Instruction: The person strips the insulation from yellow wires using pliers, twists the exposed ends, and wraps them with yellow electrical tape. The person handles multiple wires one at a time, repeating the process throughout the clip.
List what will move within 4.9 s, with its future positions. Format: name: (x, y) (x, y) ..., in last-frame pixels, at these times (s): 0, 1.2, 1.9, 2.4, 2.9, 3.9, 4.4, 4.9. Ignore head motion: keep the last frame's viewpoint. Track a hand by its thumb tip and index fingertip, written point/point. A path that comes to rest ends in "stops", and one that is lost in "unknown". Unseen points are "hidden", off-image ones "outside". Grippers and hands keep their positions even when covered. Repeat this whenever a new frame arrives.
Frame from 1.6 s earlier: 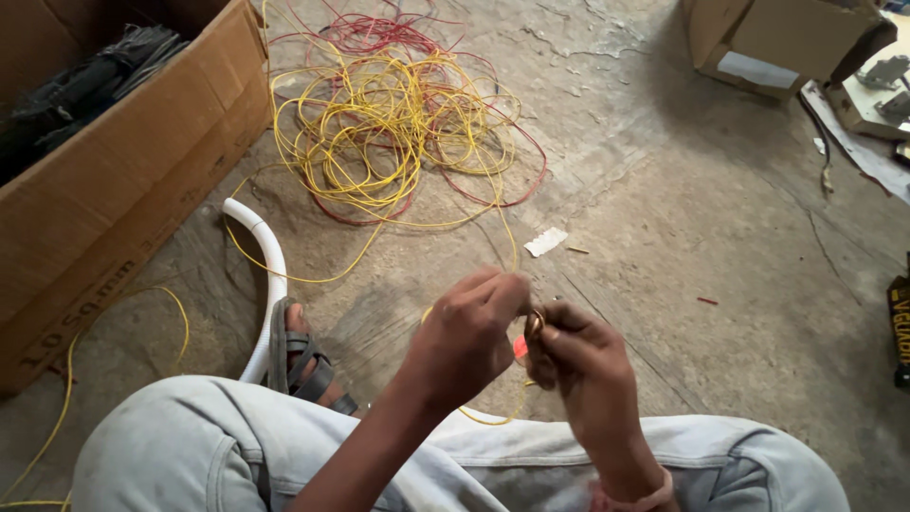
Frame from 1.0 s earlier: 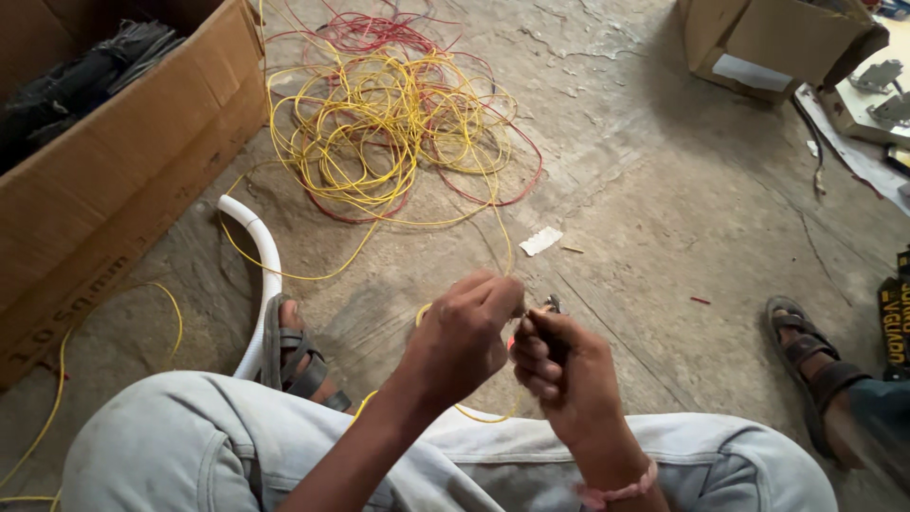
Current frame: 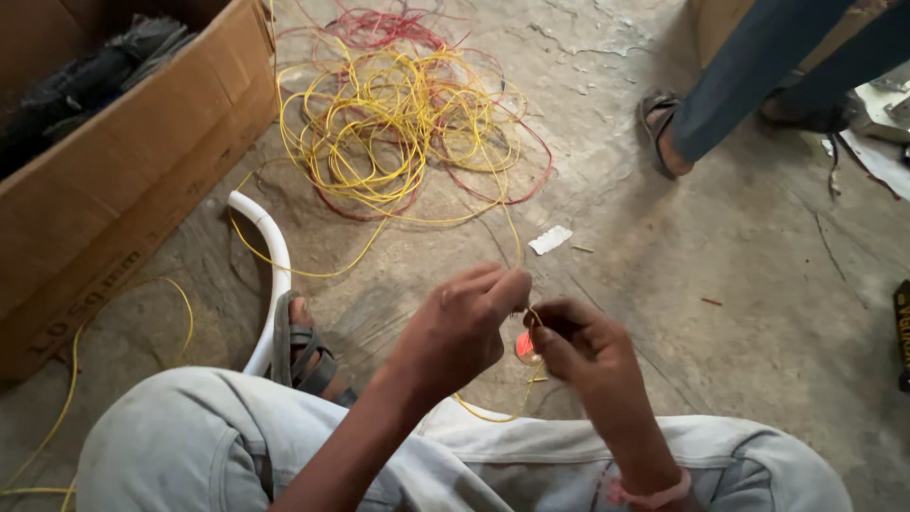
left hand: (494, 315)/(506, 305) (489, 311)/(500, 302) (498, 313)/(504, 303) (495, 310)/(503, 303) (497, 314)/(506, 303) (497, 318)/(504, 307) (494, 310)/(503, 300) (511, 321)/(509, 312)
right hand: (536, 329)/(528, 323) (540, 317)/(537, 302) (535, 323)/(542, 311) (536, 317)/(553, 313) (538, 317)/(538, 310) (531, 318)/(527, 321) (539, 315)/(541, 297) (543, 323)/(539, 332)

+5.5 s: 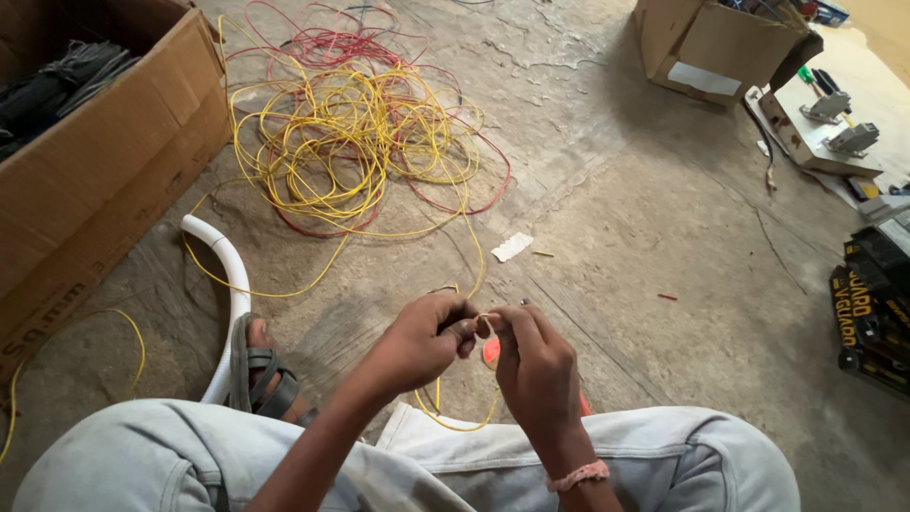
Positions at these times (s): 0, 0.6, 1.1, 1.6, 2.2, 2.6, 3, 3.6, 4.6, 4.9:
yellow wire: (482, 317) (507, 320) (502, 321) (502, 317) (499, 316) (495, 318) (497, 330) (489, 327) (498, 323) (493, 319)
left hand: (480, 323)/(481, 331) (493, 325)/(499, 346) (488, 336)/(479, 333) (494, 321)/(503, 340) (478, 321)/(485, 311) (481, 317)/(496, 316) (495, 339)/(493, 350) (497, 335)/(466, 347) (487, 332)/(485, 323) (479, 334)/(485, 316)
right hand: (496, 318)/(497, 314) (519, 310)/(523, 322) (520, 315)/(519, 318) (516, 312)/(520, 321) (516, 309)/(502, 323) (515, 311)/(515, 309) (504, 323)/(506, 321) (506, 320)/(508, 322) (514, 321)/(514, 332) (512, 315)/(504, 328)

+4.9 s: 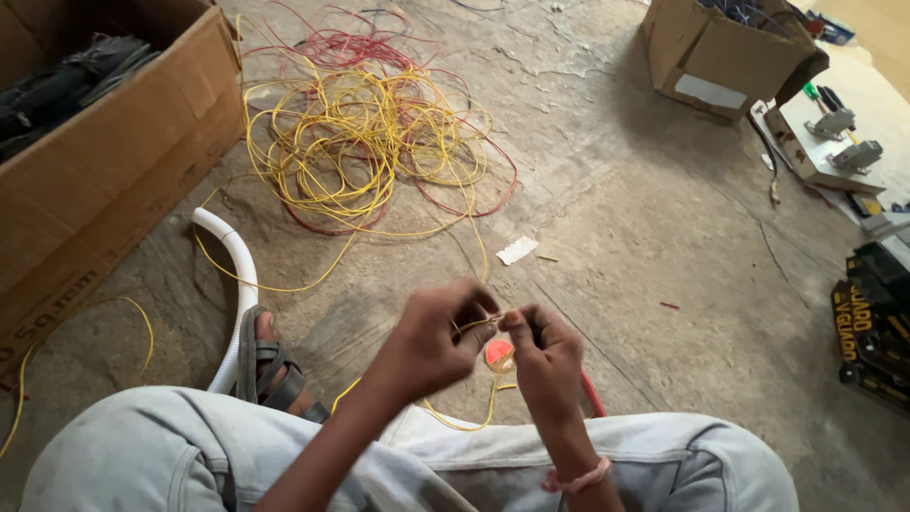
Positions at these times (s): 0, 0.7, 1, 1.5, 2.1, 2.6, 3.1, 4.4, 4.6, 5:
yellow wire: (495, 317) (491, 337) (497, 332) (488, 329) (499, 322) (511, 331) (509, 318) (518, 327) stops
left hand: (482, 331)/(487, 314) (485, 345)/(474, 356) (478, 360)/(474, 347) (491, 343)/(466, 353) (483, 317)/(494, 330) (487, 350)/(496, 339) (498, 320)/(496, 315) (505, 346)/(494, 344) (521, 352)/(496, 348) (503, 322)/(516, 362)
right hand: (514, 314)/(505, 326) (502, 324)/(508, 331) (507, 327)/(508, 336) (503, 315)/(510, 334) (512, 313)/(515, 330) (518, 329)/(528, 350) (513, 337)/(511, 324) (525, 323)/(532, 327) stops

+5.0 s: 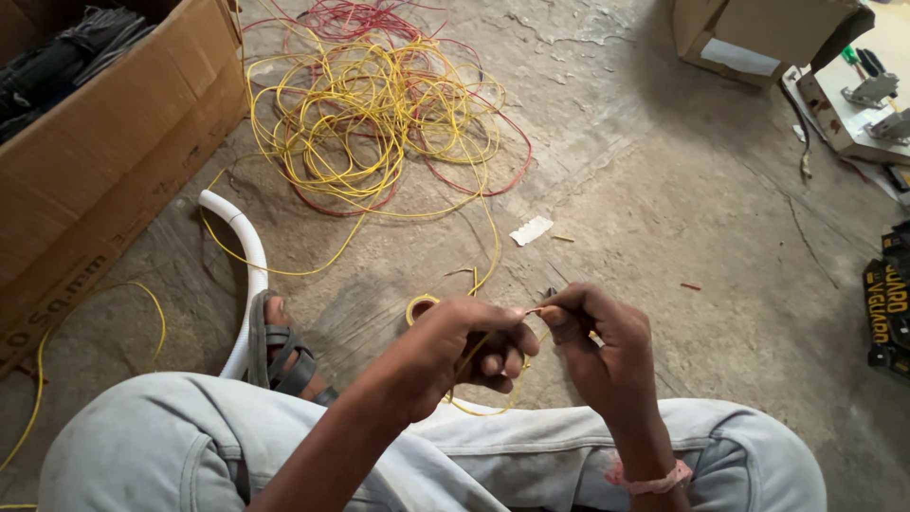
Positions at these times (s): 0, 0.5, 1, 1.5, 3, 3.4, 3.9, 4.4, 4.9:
yellow wire: (530, 310) (544, 309) (537, 307) (530, 328) (510, 306) (516, 306) (512, 305) (512, 302) (455, 239)
yellow electrical tape roll: (422, 310) (422, 310) (422, 310) (422, 310) (422, 310) (422, 310) (422, 318) (422, 325) (422, 331)
left hand: (517, 309)/(531, 350) (534, 317)/(530, 329) (536, 318)/(533, 313) (519, 322)/(531, 356) (495, 304)/(496, 314) (504, 307)/(495, 311) (483, 319)/(486, 316) (479, 304)/(487, 326) (432, 259)/(442, 275)
right hand: (546, 308)/(549, 312) (557, 302)/(550, 324) (562, 300)/(551, 318) (546, 317)/(549, 336) (528, 314)/(526, 315) (535, 303)/(530, 324) (538, 306)/(537, 329) (534, 303)/(537, 309) (433, 324)/(424, 320)

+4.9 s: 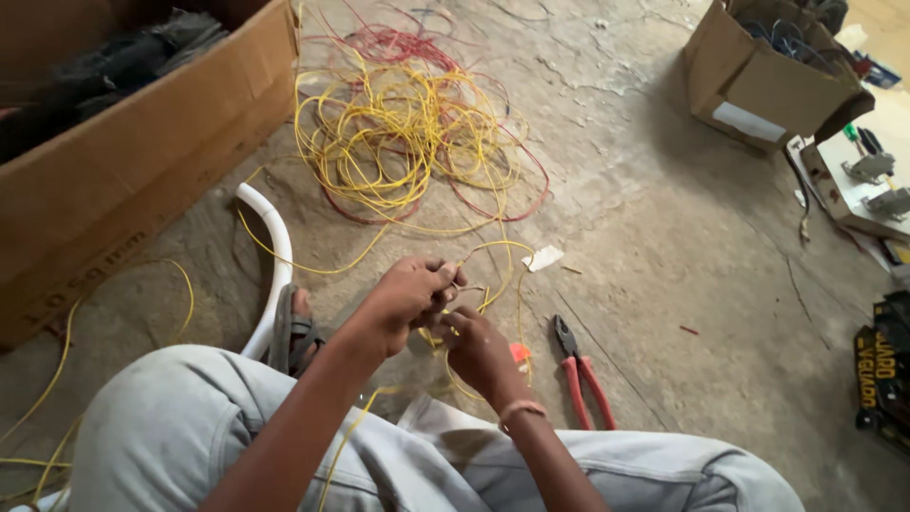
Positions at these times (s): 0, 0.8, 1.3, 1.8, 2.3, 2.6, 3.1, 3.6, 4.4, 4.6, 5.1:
yellow wire: (473, 250) (485, 268) (517, 312) (508, 294) (502, 287) (510, 302) (505, 301) (499, 302) (550, 315) (538, 309) (514, 310)
yellow electrical tape roll: (438, 333) (515, 325) (526, 321) (501, 325) (521, 338) (515, 317) (511, 324) (506, 332) (541, 341) (538, 280) (515, 337)
left hand: (450, 268)/(457, 284) (484, 301)/(483, 289) (502, 322)/(502, 310) (489, 312)/(476, 303) (480, 299)/(473, 302) (489, 307)/(501, 296) (485, 308)/(500, 285) (490, 301)/(481, 297) (531, 347)/(533, 325) (526, 318)/(528, 301) (481, 307)/(489, 301)
right hand: (442, 331)/(434, 326) (538, 328)/(526, 325) (532, 324)/(512, 321) (501, 331)/(486, 345) (534, 324)/(510, 344) (512, 328)/(502, 320) (505, 338)/(501, 333) (519, 333)/(501, 344) (543, 319)/(547, 311) (571, 319)/(569, 330) (523, 333)/(495, 340)

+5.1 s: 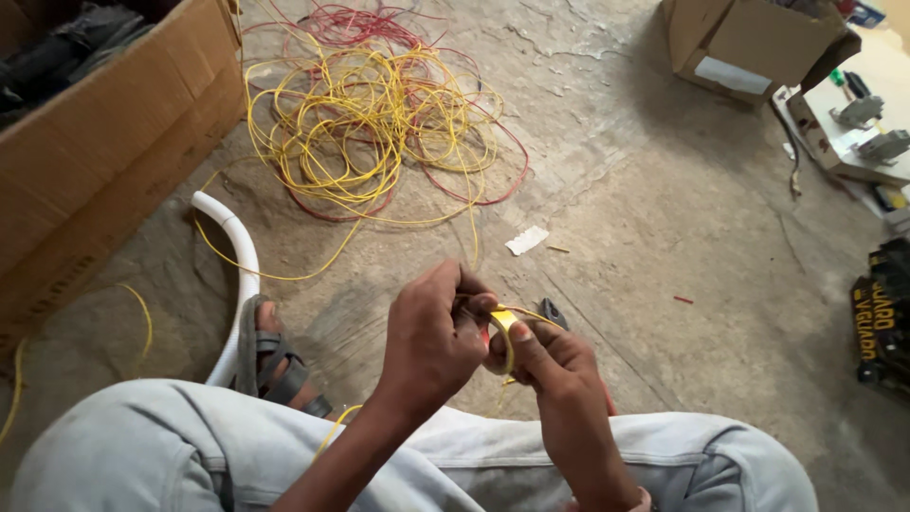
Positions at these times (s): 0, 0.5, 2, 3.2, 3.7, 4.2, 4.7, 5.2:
yellow wire: (505, 306) (512, 309) (499, 305) (513, 302) (507, 321) (518, 303) (507, 305) (500, 337)
yellow electrical tape roll: (502, 343) (513, 343) (534, 335) (548, 329) (520, 353) (514, 331) (511, 341) (505, 360)
left hand: (468, 306)/(476, 299) (496, 308)/(487, 300) (486, 313)/(490, 307) (509, 305)/(505, 303) (488, 335)/(482, 329) (500, 317)/(495, 311) (501, 311)/(485, 312) (503, 336)/(490, 335)
right hand: (515, 329)/(487, 338) (481, 367)/(489, 321) (518, 338)/(519, 348) (539, 335)/(526, 328) (526, 333)/(515, 342) (520, 314)/(544, 329) (530, 306)/(501, 331) (514, 344)/(489, 347)

